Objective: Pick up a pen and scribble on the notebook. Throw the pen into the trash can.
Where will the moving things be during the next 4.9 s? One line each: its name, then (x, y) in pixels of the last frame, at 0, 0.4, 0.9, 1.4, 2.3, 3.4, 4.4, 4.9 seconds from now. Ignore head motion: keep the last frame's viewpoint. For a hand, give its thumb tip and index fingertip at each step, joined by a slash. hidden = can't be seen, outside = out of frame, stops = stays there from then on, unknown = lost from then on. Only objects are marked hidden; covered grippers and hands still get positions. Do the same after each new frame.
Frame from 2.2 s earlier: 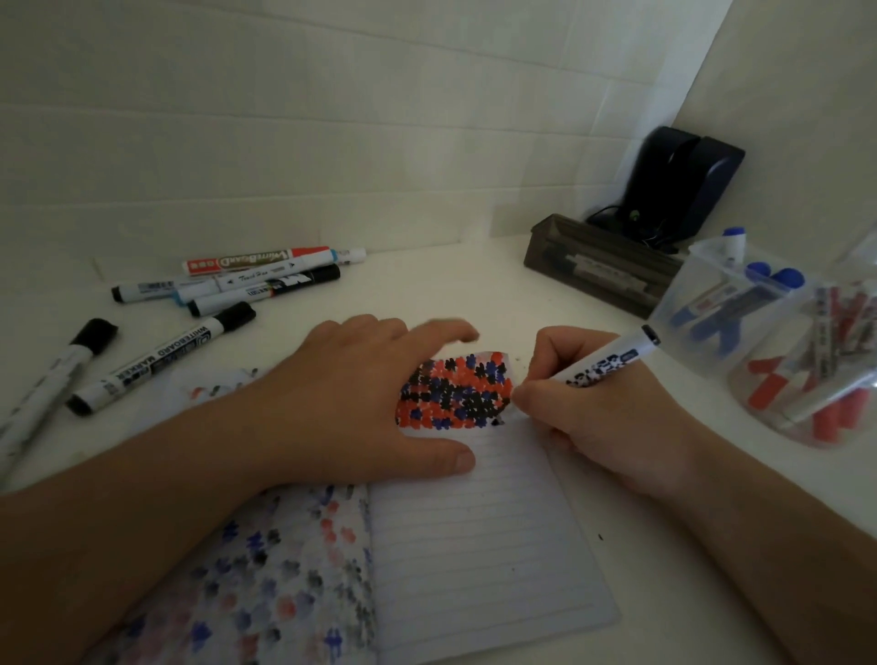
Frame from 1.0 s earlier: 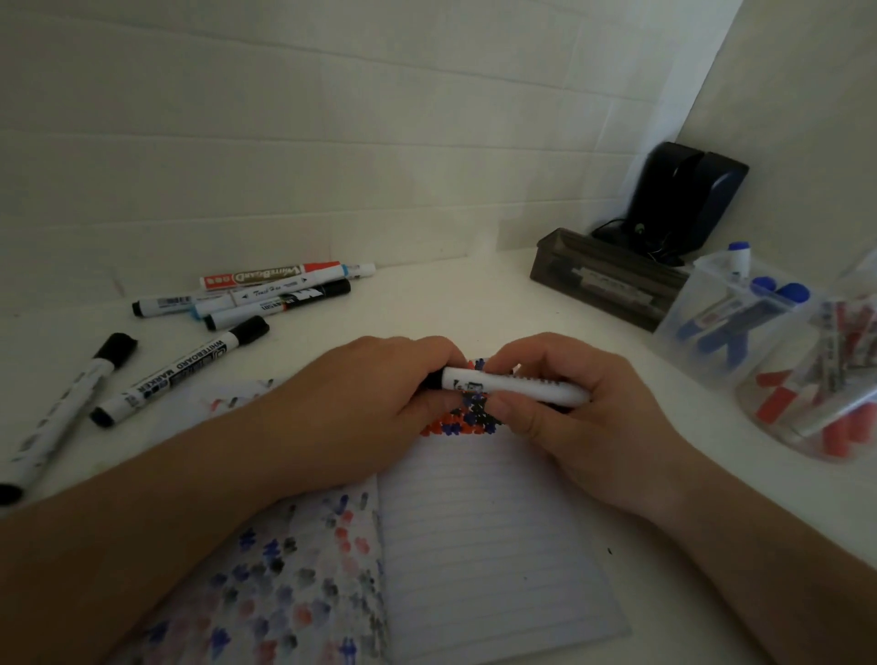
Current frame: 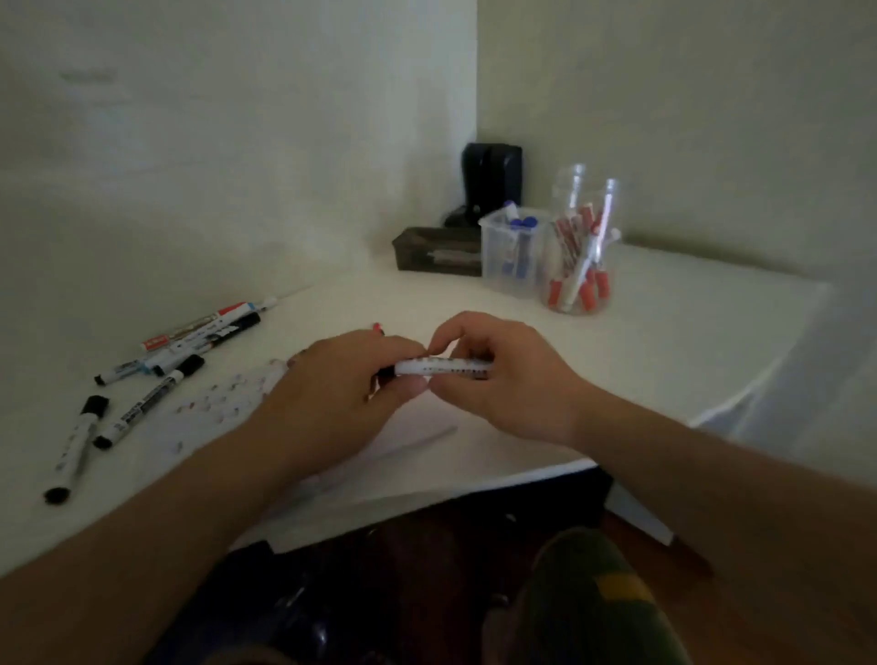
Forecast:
white marker with black cap and patterned label: (436, 367) outside outside hidden hidden hidden hidden hidden
black-capped whiteboard marker with bold lettering: (149, 402) hidden hidden hidden (157, 395) (364, 305) (415, 308) (420, 308)
left hand: (416, 370)/(425, 356) outside outside outside (195, 373)/(184, 362) (356, 326)/(356, 328) (391, 379)/(388, 334) (390, 381)/(388, 336)
right hand: (426, 381)/(425, 358) outside outside outside (323, 345)/(325, 342) (355, 310)/(357, 311) (392, 338)/(408, 339) (396, 338)/(415, 338)

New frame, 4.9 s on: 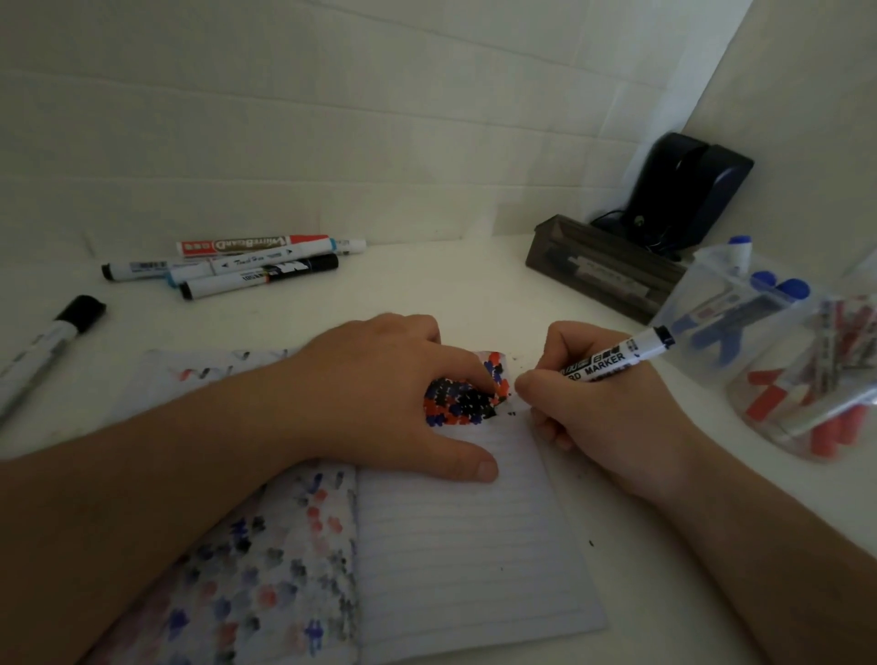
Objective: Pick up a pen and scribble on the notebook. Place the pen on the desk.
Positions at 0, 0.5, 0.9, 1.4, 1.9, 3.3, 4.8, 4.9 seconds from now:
black-capped whiteboard marker with bold lettering: (598, 365) (592, 369) (595, 365) (616, 353) (571, 343) (499, 340) hidden hidden
half-black, half-white marker with blue band: (260, 277) (260, 277) (260, 277) (260, 277) (260, 277) (260, 277) (294, 276) (297, 273)
left hand: (509, 470)/(510, 372) (509, 467)/(509, 372) (508, 467)/(509, 371) (506, 449)/(509, 364) (446, 350)/(460, 331) (472, 312)/(458, 276) (312, 274)/(287, 257) (308, 267)/(286, 262)
right hand: (521, 379)/(553, 395) (516, 382)/(550, 395) (518, 378)/(551, 396) (526, 356)/(563, 373) (601, 330)/(540, 337) (511, 358)/(514, 350) (480, 324)/(475, 283) (476, 326)/(470, 286)

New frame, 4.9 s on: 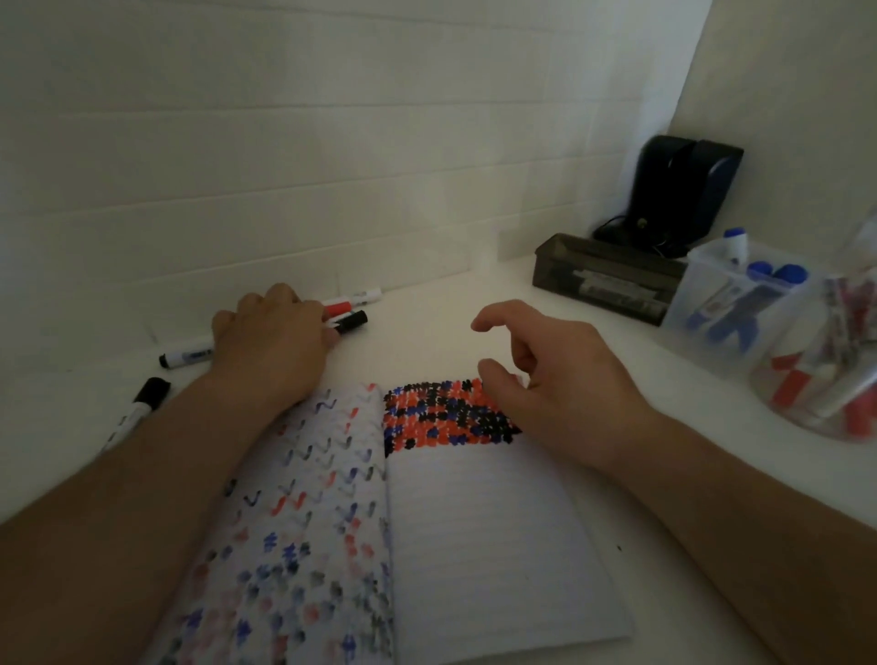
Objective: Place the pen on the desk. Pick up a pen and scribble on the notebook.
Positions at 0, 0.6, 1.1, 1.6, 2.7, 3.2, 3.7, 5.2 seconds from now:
half-black, half-white marker with blue band: (323, 330) (358, 285) (535, 342) (526, 357) (609, 383) (604, 390) (606, 389) (546, 383)
left hand: (332, 323)/(313, 320) (347, 235)/(329, 148) (489, 370)/(482, 367) (494, 379)/(496, 376) (530, 504)/(526, 400) (530, 505)/(525, 402) (529, 504)/(524, 404) (537, 463)/(516, 365)
right hand: (484, 357)/(474, 322) (465, 367)/(467, 274) (486, 320)/(498, 328) (476, 342)/(511, 358) (540, 407)/(570, 416) (538, 414)/(565, 421) (537, 415)/(567, 419) (553, 364)/(546, 374)

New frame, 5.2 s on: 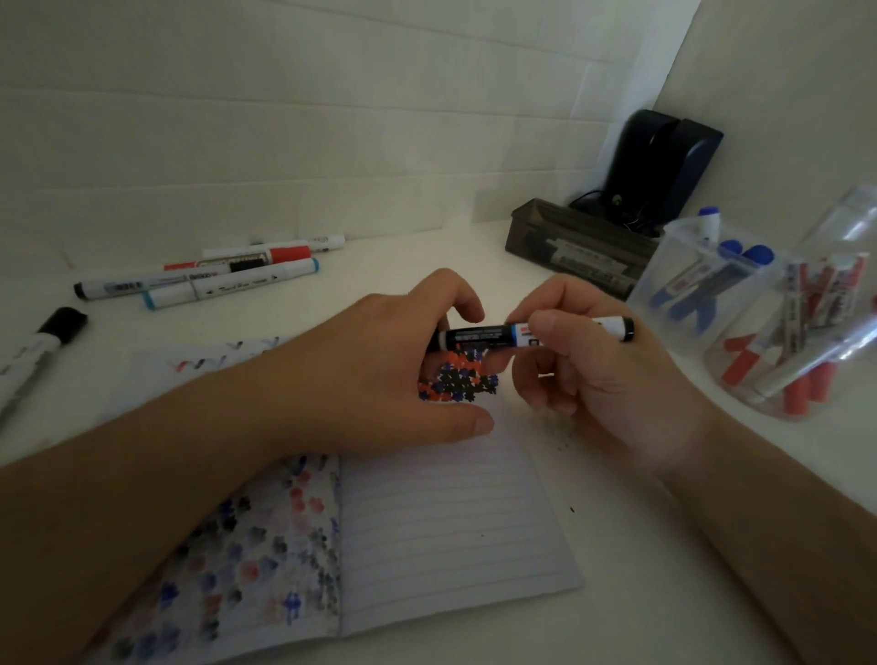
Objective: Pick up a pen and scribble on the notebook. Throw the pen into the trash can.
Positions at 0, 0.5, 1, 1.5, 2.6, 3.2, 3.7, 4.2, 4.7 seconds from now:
half-black, half-white marker with blue band: (521, 335) (490, 358) (487, 374) outside hidden hidden hidden hidden hidden
white marker with light blue ends: (230, 282) (230, 282) (230, 282) hidden hidden (241, 271) (336, 238) (420, 319) (442, 279)
left hand: (500, 421)/(488, 319) (489, 417)/(468, 384) (502, 425)/(482, 381) outside outside (281, 270)/(293, 251) (375, 250)/(379, 221) (436, 338)/(432, 331) (395, 297)/(400, 306)
right hand: (526, 319)/(518, 329) (495, 356)/(481, 353) (474, 390)/(506, 379) outside outside (434, 342)/(450, 358) (409, 340)/(437, 319) (441, 307)/(446, 307) (499, 258)/(517, 281)

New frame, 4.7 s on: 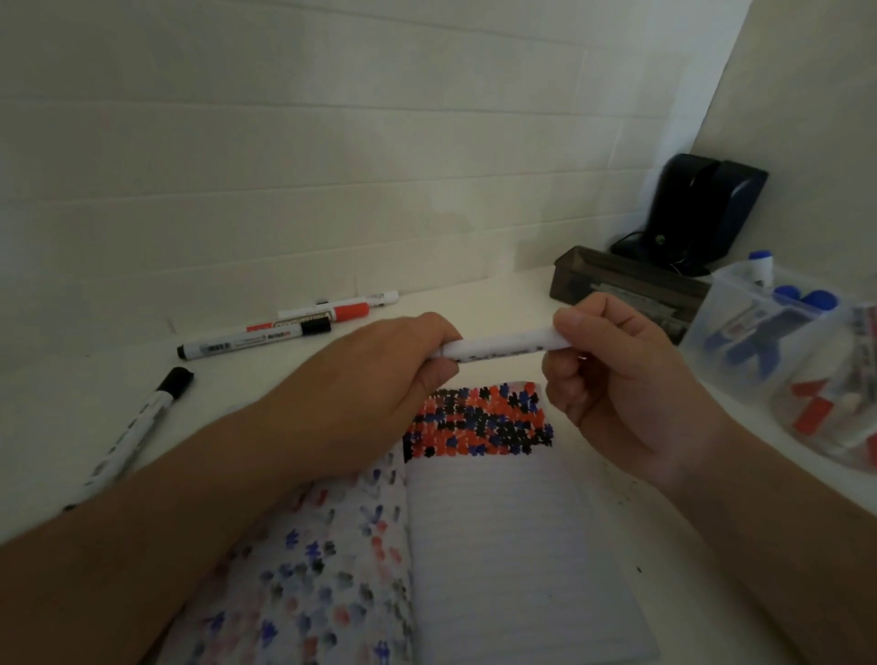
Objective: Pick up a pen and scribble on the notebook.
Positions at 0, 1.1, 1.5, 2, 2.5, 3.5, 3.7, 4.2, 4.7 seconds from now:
white marker with light blue ends: (500, 346) (641, 391) (630, 399) (630, 403) (627, 406) (605, 412) (576, 416) (547, 424) (557, 415)
left hand: (454, 358)/(457, 364) (530, 501)/(532, 407) (532, 495)/(538, 405) (531, 496)/(538, 407) (532, 496)/(541, 407) (497, 414)/(504, 378) (499, 412)/(496, 385) (497, 410)/(490, 410) (512, 415)/(511, 405)
right hand: (551, 321)/(569, 341) (564, 417)/(580, 410) (551, 417)/(582, 428) (554, 419)/(587, 428) (554, 418)/(586, 429) (587, 374)/(554, 384) (590, 375)/(523, 383) (560, 385)/(562, 401) (542, 386)/(548, 394)

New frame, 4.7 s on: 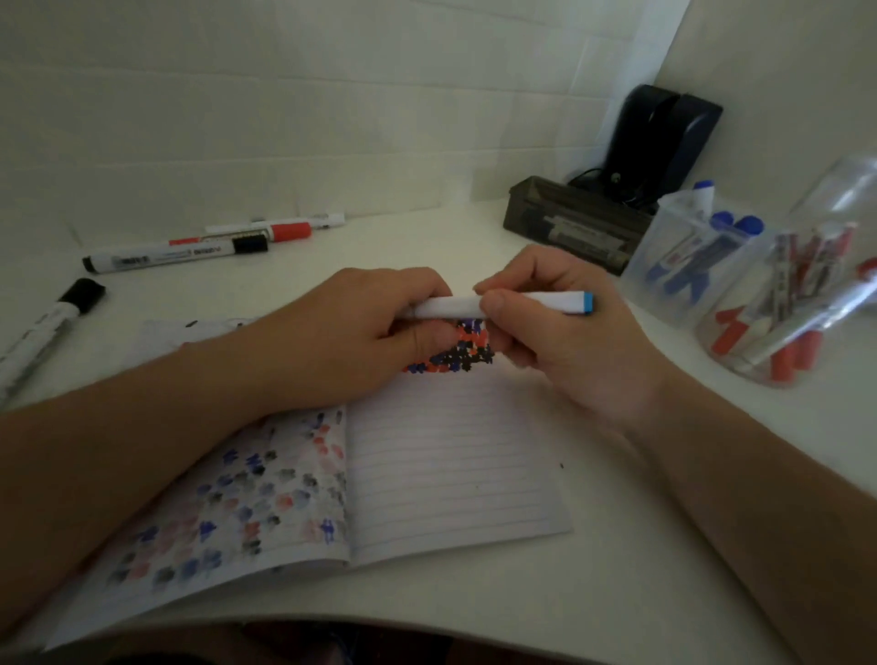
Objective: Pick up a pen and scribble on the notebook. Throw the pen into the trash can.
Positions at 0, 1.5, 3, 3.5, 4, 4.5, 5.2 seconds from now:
white marker with light blue ends: (486, 304) outside hidden hidden hidden hidden hidden
white marker with black cap and small print: (177, 254) hidden (185, 259) (400, 202) (461, 282) (476, 277) (576, 307)
left hand: (453, 327)/(453, 319) outside (270, 244)/(260, 231) (431, 292)/(421, 284) (411, 301)/(410, 309) (438, 313)/(423, 320) (468, 419)/(483, 321)
right hand: (483, 298)/(489, 305) outside (413, 303)/(417, 294) (467, 214)/(419, 241) (397, 319)/(419, 288) (413, 300)/(444, 311) (492, 337)/(521, 343)

